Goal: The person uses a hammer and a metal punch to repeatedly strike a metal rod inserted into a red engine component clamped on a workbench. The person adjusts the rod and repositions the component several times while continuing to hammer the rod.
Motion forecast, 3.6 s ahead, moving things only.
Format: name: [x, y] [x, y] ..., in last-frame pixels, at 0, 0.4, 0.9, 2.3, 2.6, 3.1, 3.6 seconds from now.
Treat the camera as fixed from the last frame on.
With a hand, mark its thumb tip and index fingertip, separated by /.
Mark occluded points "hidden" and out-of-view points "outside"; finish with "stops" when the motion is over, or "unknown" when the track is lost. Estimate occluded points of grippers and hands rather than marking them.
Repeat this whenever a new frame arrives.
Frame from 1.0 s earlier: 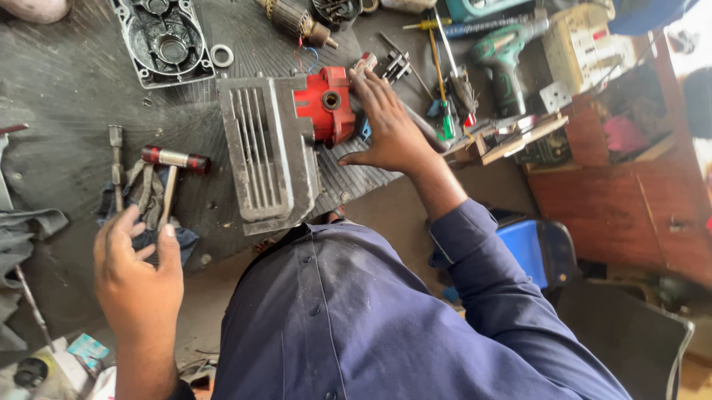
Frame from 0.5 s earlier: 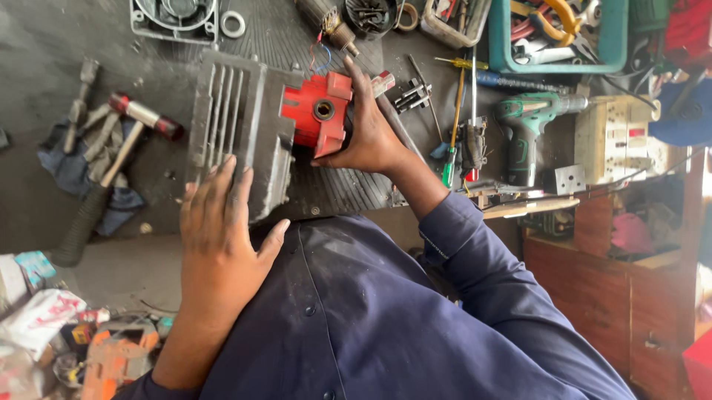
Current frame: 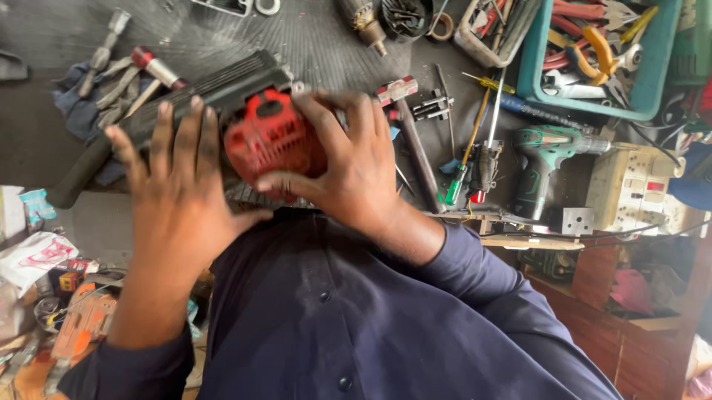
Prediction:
red engine component with grey slotted cover: [243, 124] [200, 100] [212, 126] [263, 101] [258, 102] [273, 104] [279, 112]
red and silver mallet with black grip: [125, 120] [125, 120] [125, 120] [116, 118] [100, 112] [217, 181] [190, 169]
left hand: [261, 213]/[206, 116] [237, 145]/[155, 46] [218, 192]/[173, 93] [87, 145]/[52, 115] [69, 131]/[45, 111] [180, 203]/[180, 198] [170, 184]/[142, 192]
right hand: [263, 184]/[300, 100] [239, 138]/[136, 15] [264, 170]/[158, 64] [205, 170]/[219, 110] [196, 178]/[223, 115] [231, 212]/[299, 126] [268, 226]/[314, 141]

